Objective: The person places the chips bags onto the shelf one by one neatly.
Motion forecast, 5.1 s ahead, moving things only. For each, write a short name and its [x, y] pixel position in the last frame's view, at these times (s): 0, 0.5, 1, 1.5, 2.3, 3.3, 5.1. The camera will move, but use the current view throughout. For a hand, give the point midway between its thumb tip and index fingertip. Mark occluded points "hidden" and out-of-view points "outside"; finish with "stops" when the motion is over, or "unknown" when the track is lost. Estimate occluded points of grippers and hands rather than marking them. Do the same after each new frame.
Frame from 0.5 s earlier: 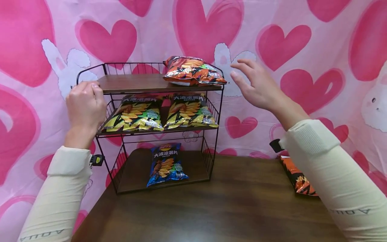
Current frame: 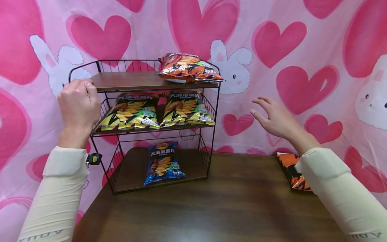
orange and black chips bag: [298, 173] [298, 173] [298, 173] [298, 173] [305, 170] [308, 166] hidden
right hand: [252, 107] [278, 143] [294, 163] [296, 169] [296, 171] [306, 167] unknown

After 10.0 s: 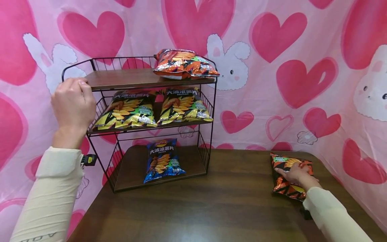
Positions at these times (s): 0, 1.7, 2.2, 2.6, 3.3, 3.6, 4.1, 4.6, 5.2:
orange and black chips bag: [293, 176] hidden [293, 177] [292, 176] [293, 172] [288, 173] [271, 181] [267, 182] [268, 182]

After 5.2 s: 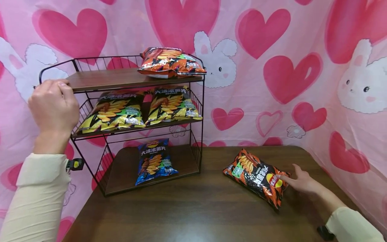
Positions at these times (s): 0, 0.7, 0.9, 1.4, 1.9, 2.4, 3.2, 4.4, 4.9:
orange and black chips bag: [259, 177] [258, 176] [258, 175] [258, 176] [259, 176] [260, 176] [253, 173] [245, 176] [246, 177]
right hand: [288, 171] [269, 184] [271, 184] [282, 186] [281, 186] [286, 178] [268, 156] [243, 154] [250, 150]

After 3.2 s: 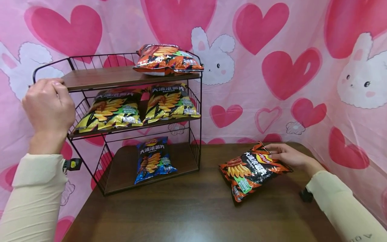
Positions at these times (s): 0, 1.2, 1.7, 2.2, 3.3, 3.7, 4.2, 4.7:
orange and black chips bag: [252, 170] [244, 173] [245, 174] [245, 175] [241, 171] [241, 170] [242, 166] [245, 153]
right hand: [267, 153] [242, 151] [249, 147] [262, 163] [252, 174] [254, 167] [254, 162] [259, 147]

